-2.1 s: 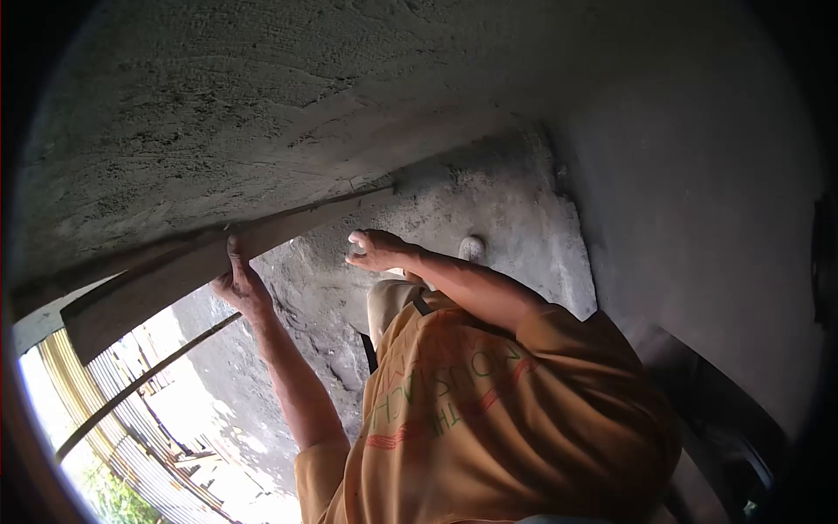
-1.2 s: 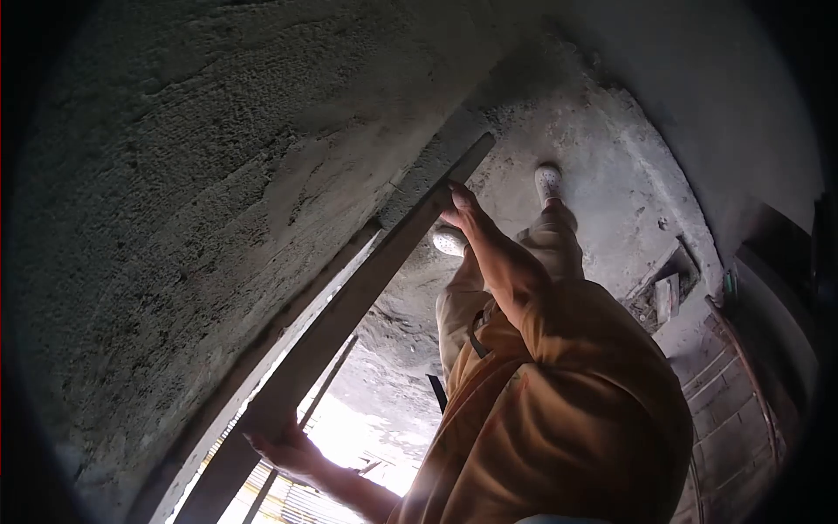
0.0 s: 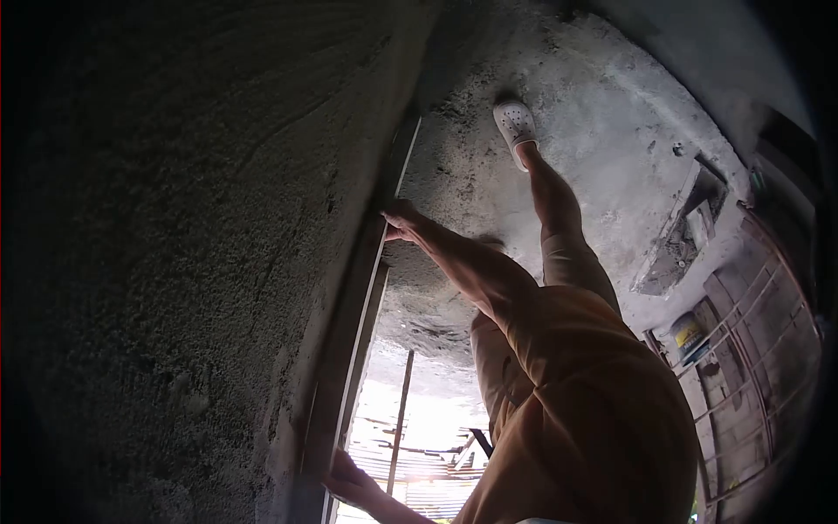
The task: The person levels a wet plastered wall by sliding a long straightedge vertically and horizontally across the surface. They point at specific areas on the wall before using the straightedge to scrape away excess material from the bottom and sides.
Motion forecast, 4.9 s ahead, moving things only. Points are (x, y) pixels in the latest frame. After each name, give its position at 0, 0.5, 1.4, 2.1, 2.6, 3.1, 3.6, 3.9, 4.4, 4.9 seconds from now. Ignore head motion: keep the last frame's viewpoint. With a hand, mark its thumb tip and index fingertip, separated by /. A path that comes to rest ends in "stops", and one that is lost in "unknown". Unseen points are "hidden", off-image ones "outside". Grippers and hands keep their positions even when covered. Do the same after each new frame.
long aluminum straightedge: (354, 299) (348, 272) (339, 324) (342, 325) (391, 294) (346, 242) (362, 167) (347, 196) (345, 196) (374, 135)
left hand: (322, 467)/(319, 454) (308, 481)/(305, 461) (317, 511)/(316, 490) (316, 518)/(312, 501) (333, 511)/(333, 487) (310, 471)/(311, 450) (314, 437)/(317, 416) (324, 465)/(316, 453) (318, 478)/(310, 467) (334, 414)/(323, 402)
right hand: (377, 208)/(374, 210) (379, 148)/(382, 144) (360, 186)/(380, 171) (370, 164)/(385, 142) (438, 120)/(432, 132) (389, 89)/(392, 96) (397, 44)/(402, 52) (363, 52)/(381, 62) (380, 57)/(386, 85) (412, 18)/(411, 42)

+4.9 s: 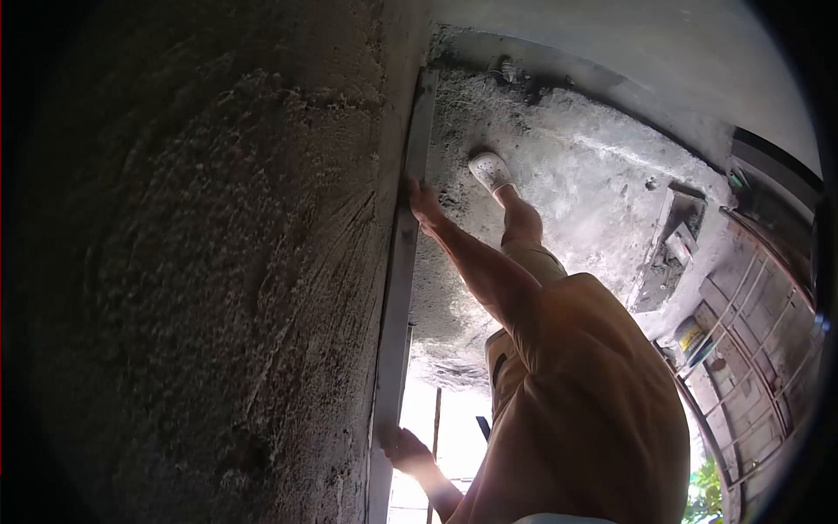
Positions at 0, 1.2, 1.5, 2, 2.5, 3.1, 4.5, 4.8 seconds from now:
long aluminum straightedge: (399, 282) (400, 260) (400, 248) (406, 204) (401, 213) (392, 259) (402, 229) (403, 208)
left hand: (395, 440)/(386, 435) (401, 428)/(390, 419) (392, 432)/(386, 425) (405, 360)/(398, 350) (405, 392)/(399, 389) (402, 418)/(397, 409) (410, 421)/(400, 420) (418, 388)/(400, 390)
right hand: (410, 184)/(411, 192) (410, 163)/(408, 177) (411, 151)/(416, 160) (415, 110)/(417, 121) (410, 105)/(417, 112) (396, 143)/(412, 146) (413, 131)/(415, 148) (415, 112)/(416, 128)

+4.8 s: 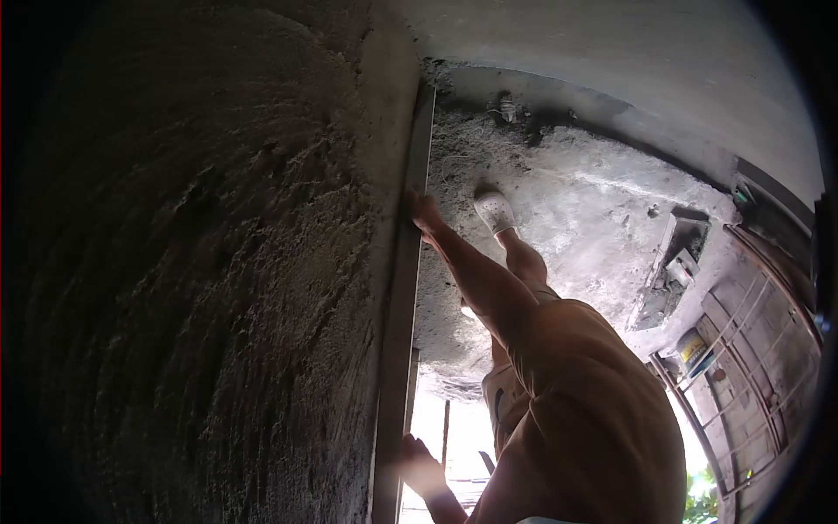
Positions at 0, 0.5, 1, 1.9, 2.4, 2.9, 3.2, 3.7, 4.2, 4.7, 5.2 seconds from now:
long aluminum straightedge: (401, 295) (403, 261) (396, 308) (382, 391) (419, 387) (396, 386) (393, 358) (392, 350) (393, 348) (390, 358) (388, 412)
left hand: (418, 444)/(404, 443) (414, 419)/(409, 410) (413, 451)/(407, 449) (403, 450)/(400, 441) (407, 480)/(404, 475) outside/(387, 523) (392, 512)/(385, 505) (401, 500)/(397, 497) (394, 506)/(397, 504) (390, 509)/(391, 499) (396, 505)/(384, 503)
right hand: (410, 189)/(411, 200) (411, 155)/(410, 162) (399, 204)/(410, 209) (365, 406)/(389, 378) (425, 340)/(427, 326) (402, 281)/(401, 286) (397, 242)/(393, 248) (393, 256)/(402, 256) (404, 237)/(400, 248) (393, 250)/(408, 252) (371, 348)/(388, 335)

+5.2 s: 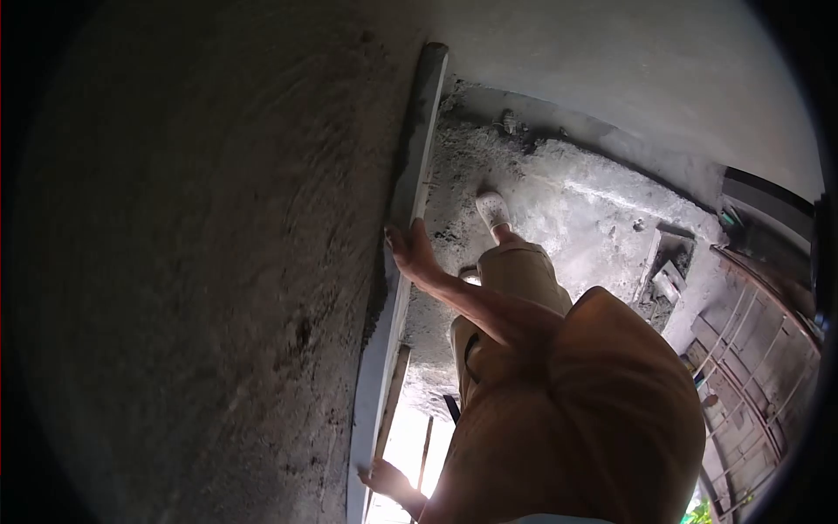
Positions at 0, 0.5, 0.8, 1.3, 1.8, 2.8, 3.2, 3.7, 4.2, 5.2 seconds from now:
long aluminum straightedge: (385, 327) (367, 395) (404, 351) (403, 257) (382, 306) (387, 270) (377, 285) (377, 301) (338, 390) outside
left hand: (372, 466)/(359, 465) (358, 496)/(357, 485) (376, 467)/(373, 455) (375, 404)/(373, 397) (366, 453)/(357, 448) (355, 464)/(355, 447) (356, 480)/(352, 467) (355, 476)/(353, 460) (352, 509)/(344, 491) unknown
right hand: (388, 228)/(401, 228) (378, 298)/(383, 272) (434, 220)/(433, 221) (423, 158)/(418, 164) (396, 154)/(409, 148) (410, 123)/(413, 126) (399, 134)/(404, 134) (400, 128)/(405, 128) (320, 142)/(351, 115) unknown

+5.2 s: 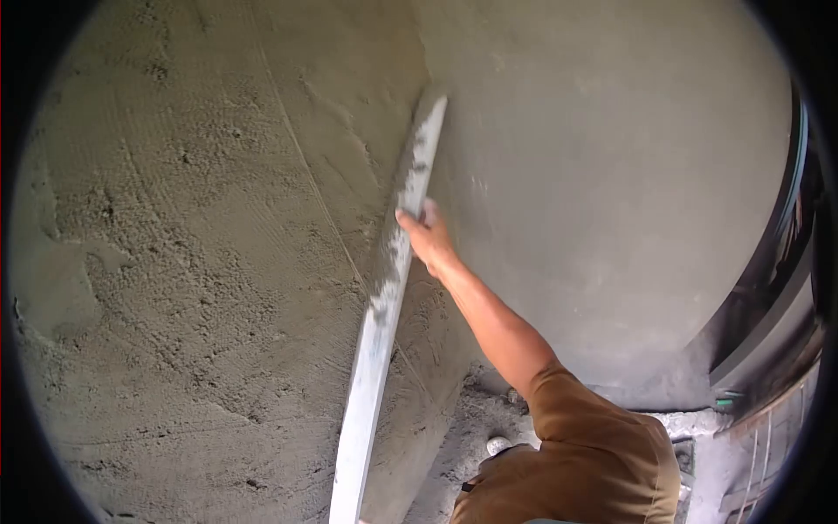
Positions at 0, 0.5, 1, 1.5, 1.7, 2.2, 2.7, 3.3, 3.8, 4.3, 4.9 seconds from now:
long aluminum straightedge: (370, 300) (355, 207) (377, 237) (392, 319) (398, 348) (407, 325) (327, 184) (372, 270) (403, 322) (357, 180) (380, 225)

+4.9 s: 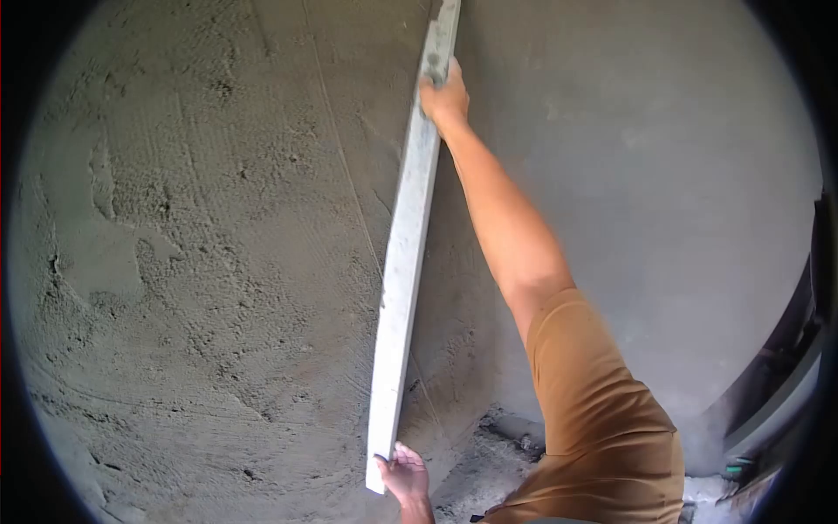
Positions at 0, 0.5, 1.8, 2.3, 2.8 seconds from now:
long aluminum straightedge: (405, 255) (417, 336) (411, 376) (428, 382) (390, 202)
left hand: (371, 457)/(387, 449) (378, 493)/(393, 489) (356, 518)/(371, 519) outside (372, 410)/(402, 402)
right hand: (424, 78)/(456, 56) (442, 182)/(473, 155) (437, 265)/(468, 245) (456, 234)/(489, 208) (409, 5)/outside

